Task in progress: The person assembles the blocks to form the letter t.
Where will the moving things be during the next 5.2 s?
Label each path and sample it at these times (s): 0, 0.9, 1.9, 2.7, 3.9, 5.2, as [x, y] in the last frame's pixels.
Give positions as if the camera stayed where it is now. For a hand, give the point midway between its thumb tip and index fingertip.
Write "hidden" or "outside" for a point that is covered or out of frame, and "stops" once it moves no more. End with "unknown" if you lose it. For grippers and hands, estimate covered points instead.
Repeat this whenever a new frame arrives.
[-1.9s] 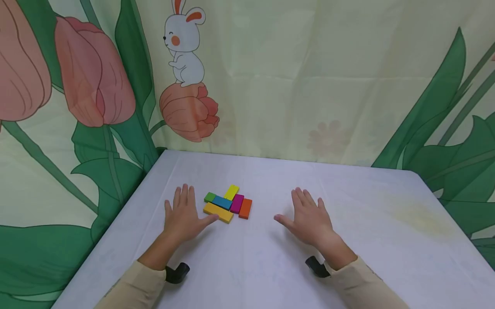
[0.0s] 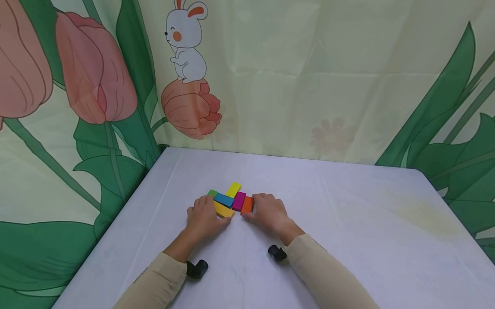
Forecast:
long amber block: [221, 209] [218, 217] [219, 219] [220, 219] [221, 219] [224, 232]
red-orange block: [247, 205] [250, 207] [252, 204] [255, 206] [255, 215] [255, 218]
left hand: [223, 210] [221, 217] [220, 218] [221, 220] [223, 219] [228, 233]
right hand: [251, 208] [251, 208] [254, 207] [258, 210] [259, 215] [258, 218]

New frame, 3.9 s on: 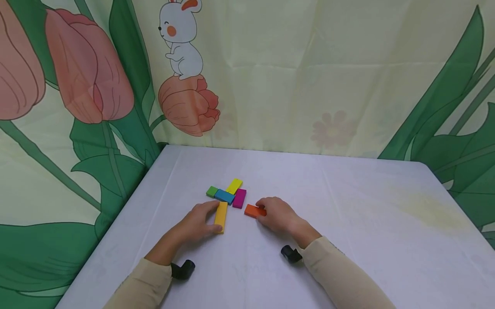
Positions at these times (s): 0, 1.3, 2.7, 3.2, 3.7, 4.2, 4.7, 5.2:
long amber block: [221, 217] [224, 230] [236, 237] stops
left hand: [223, 217] [228, 231] [240, 238] [241, 238] [242, 238] [242, 237] [240, 236] [230, 217]

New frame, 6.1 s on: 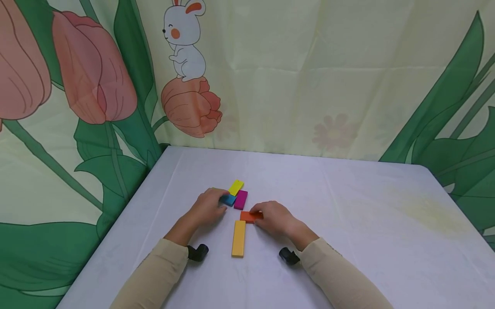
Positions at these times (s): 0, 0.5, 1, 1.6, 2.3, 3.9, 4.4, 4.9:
blue block: [227, 200] [227, 199] [227, 200] [224, 206] [224, 210] [228, 214] stops
left hand: [230, 202] [228, 200] [228, 200] [225, 205] [223, 211] [228, 215] stops

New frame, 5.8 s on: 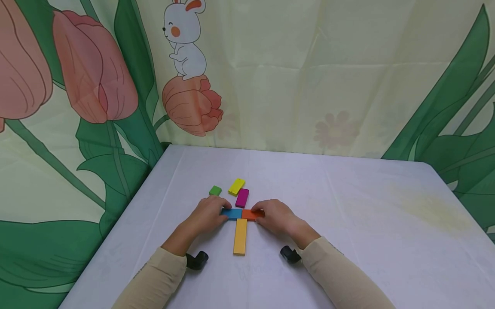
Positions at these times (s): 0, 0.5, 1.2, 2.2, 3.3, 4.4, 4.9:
left hand: [232, 215] [232, 215] [232, 215] [231, 203] [243, 195] stops
right hand: [255, 217] [252, 219] [245, 222] stops

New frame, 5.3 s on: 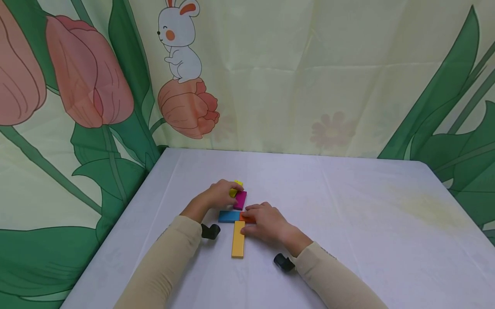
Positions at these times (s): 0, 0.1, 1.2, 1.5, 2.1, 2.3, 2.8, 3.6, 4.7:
magenta block: [240, 200] [240, 200] [229, 201] [225, 201] [219, 202] [217, 203] [214, 204] stops
left hand: [243, 199] [243, 200] [232, 201] [228, 202] [222, 202] [220, 203] [217, 202] [228, 191] [239, 185]

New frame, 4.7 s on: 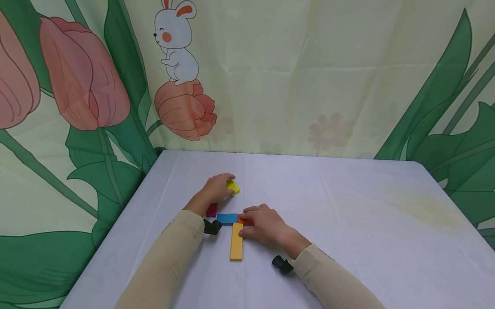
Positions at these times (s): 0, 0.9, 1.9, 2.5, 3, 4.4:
lemon yellow block: [233, 186] [232, 186] [234, 188] [237, 191] [238, 193] [238, 202]
left hand: [237, 186] [232, 187] [233, 188] [238, 190] [238, 192] [238, 202]

